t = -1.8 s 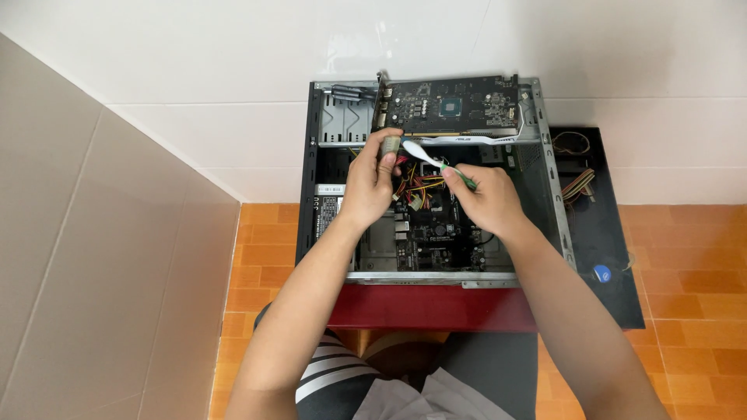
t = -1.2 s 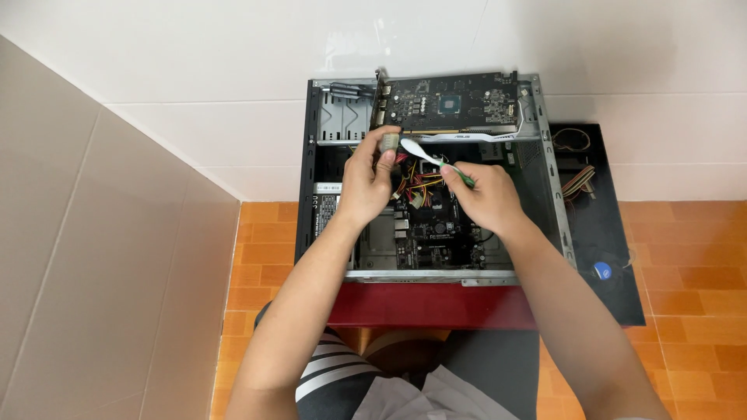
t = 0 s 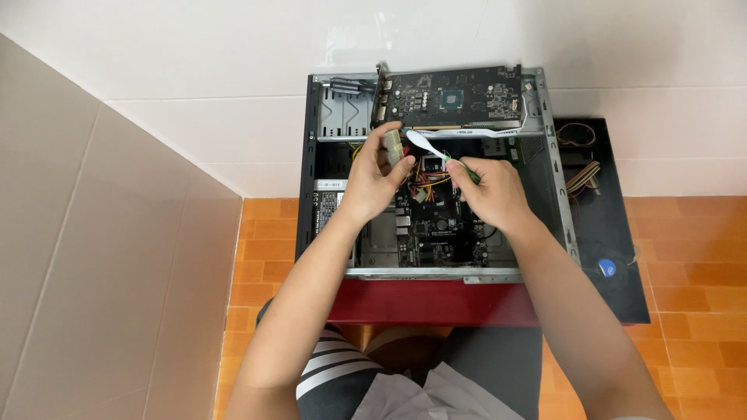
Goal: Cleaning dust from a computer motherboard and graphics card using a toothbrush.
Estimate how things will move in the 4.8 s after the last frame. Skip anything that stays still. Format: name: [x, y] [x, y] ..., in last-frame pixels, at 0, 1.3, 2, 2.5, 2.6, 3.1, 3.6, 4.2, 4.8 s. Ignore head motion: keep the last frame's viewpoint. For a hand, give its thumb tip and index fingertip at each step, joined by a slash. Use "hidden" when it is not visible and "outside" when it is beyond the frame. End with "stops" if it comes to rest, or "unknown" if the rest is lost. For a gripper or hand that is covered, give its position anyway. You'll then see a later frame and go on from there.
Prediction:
white power connector with colored wires: [393, 146] [413, 165] [407, 153] [406, 153] [406, 153] [407, 155] [402, 153] [405, 162] [402, 152]
left hand: [408, 159]/[397, 128] [421, 173]/[426, 143] [410, 165]/[406, 152] [412, 161]/[404, 151] [415, 164]/[405, 155] [414, 162]/[410, 158] [410, 160]/[405, 151] [417, 165]/[411, 153] [408, 159]/[406, 149]

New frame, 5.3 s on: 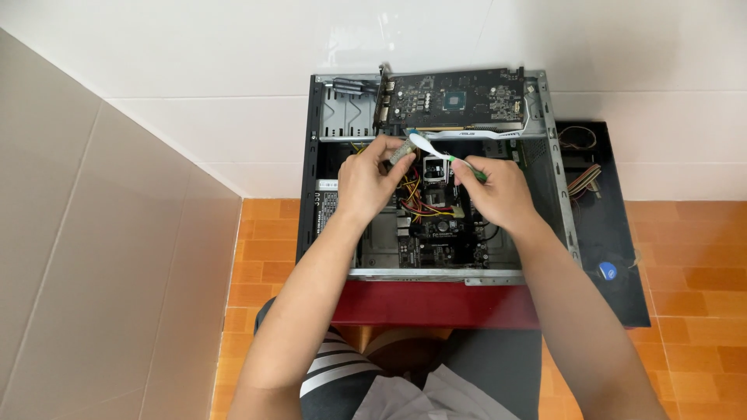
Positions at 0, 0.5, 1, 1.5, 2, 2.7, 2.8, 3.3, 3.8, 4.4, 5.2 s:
white and green toothbrush: [447, 157] [445, 160] [446, 159] [443, 166] [447, 163] [448, 159] [451, 158] [453, 169] [450, 168] [450, 172] [449, 176]
white power connector with colored wires: [402, 152] [402, 154] [403, 150] [405, 151] [403, 150] [403, 150] [402, 152] [407, 161] [411, 165] [420, 168] [414, 157]
left hand: [408, 160]/[403, 149] [409, 160]/[403, 150] [408, 158]/[407, 149] [407, 158]/[406, 148] [413, 158]/[407, 146] [408, 156]/[406, 146] [412, 160]/[407, 146] [416, 165]/[414, 151] [422, 173]/[420, 156] [427, 186]/[424, 142] [434, 178]/[423, 137]
right hand: [457, 166]/[459, 191] [454, 164]/[463, 196] [455, 168]/[461, 193] [454, 172]/[456, 197] [456, 169]/[464, 197] [457, 165]/[463, 193] [457, 166]/[464, 194] [460, 174]/[471, 206] [457, 174]/[460, 199] [458, 175]/[467, 203] [455, 178]/[469, 208]

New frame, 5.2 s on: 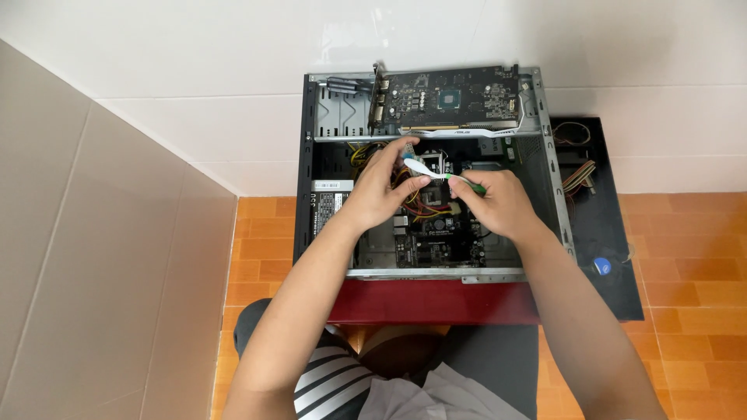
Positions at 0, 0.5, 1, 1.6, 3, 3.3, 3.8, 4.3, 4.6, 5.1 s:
left hand: [431, 178]/[418, 137] [428, 180]/[414, 130] [426, 178]/[415, 130] [424, 175]/[411, 128] [411, 175]/[413, 131] [412, 175]/[416, 132] [414, 174]/[418, 130] [415, 176]/[416, 131] [421, 186]/[420, 142] [418, 178]/[416, 136]
right hand: [451, 178]/[465, 208] [457, 177]/[466, 203] [457, 177]/[466, 205] [460, 176]/[464, 200] [461, 170]/[480, 198] [461, 170]/[478, 199] [456, 178]/[475, 204] [457, 177]/[478, 205] [454, 181]/[474, 206] [454, 177]/[472, 205]

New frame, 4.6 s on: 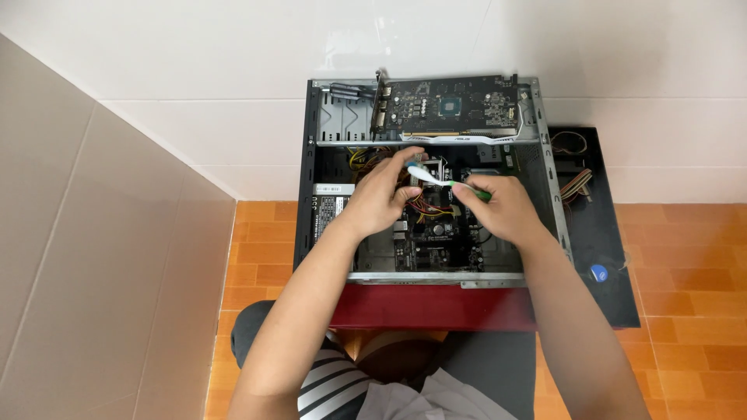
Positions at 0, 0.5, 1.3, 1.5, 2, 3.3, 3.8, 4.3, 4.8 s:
white and green toothbrush: [449, 183] [448, 183] [448, 180] [448, 183] [449, 180] [456, 173] [460, 167] [480, 153] [518, 136]
white power connector with colored wires: [416, 170] [412, 163] [412, 163] [411, 161] [411, 161] [416, 168] [421, 190] [418, 197] hidden
left hand: [422, 191]/[422, 148] [419, 183]/[418, 142] [420, 184]/[414, 145] [420, 184]/[413, 143] [420, 183]/[413, 143] [425, 189]/[415, 147] [427, 213]/[420, 175] [435, 205]/[420, 198] [419, 163]/[419, 171]
right hand: [454, 187]/[474, 211] [455, 183]/[472, 210] [456, 185]/[464, 206] [454, 186]/[458, 208] [455, 183]/[460, 202] [466, 179]/[470, 202] [465, 176]/[474, 198] [483, 161]/[489, 188] [497, 159]/[511, 168]

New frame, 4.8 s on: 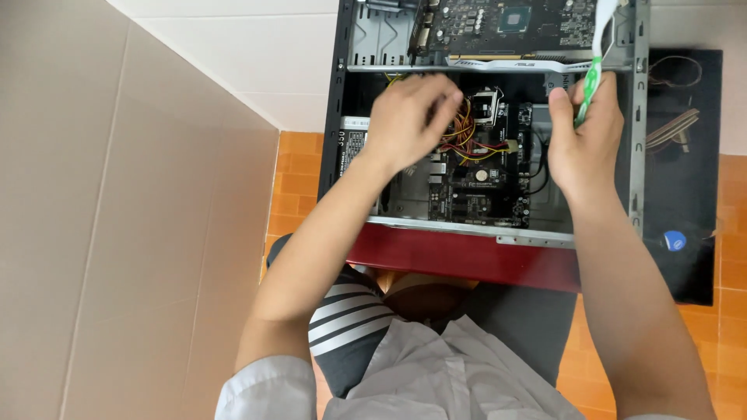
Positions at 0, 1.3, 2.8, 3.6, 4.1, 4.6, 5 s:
white and green toothbrush: [596, 61] [666, 54] [501, 102] [511, 98] [513, 92] [526, 87] [526, 88]
black graphics card: [509, 23] [509, 37] [490, 45] [492, 42] [487, 39] stops
left hand: [457, 95]/[458, 105] [415, 40]/[414, 11] [394, 52]/[395, 30] [399, 52]/[395, 26] [395, 49]/[391, 21] [393, 51]/[390, 25] [383, 44]/[385, 16]
right hand: [561, 91]/[578, 105] [588, 82]/[606, 105] [502, 122]/[505, 145] [512, 115]/[504, 134] [515, 113]/[506, 128] [530, 105]/[510, 119] [532, 107]/[513, 120]

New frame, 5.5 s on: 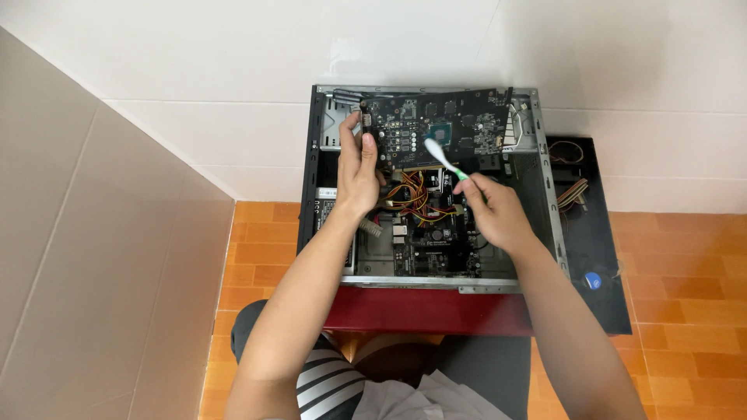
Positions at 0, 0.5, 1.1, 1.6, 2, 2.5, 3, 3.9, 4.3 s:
right hand: [468, 186]/[456, 197] [477, 176]/[464, 193] [464, 186]/[463, 205] [456, 189]/[462, 216] [461, 183]/[466, 208] stops

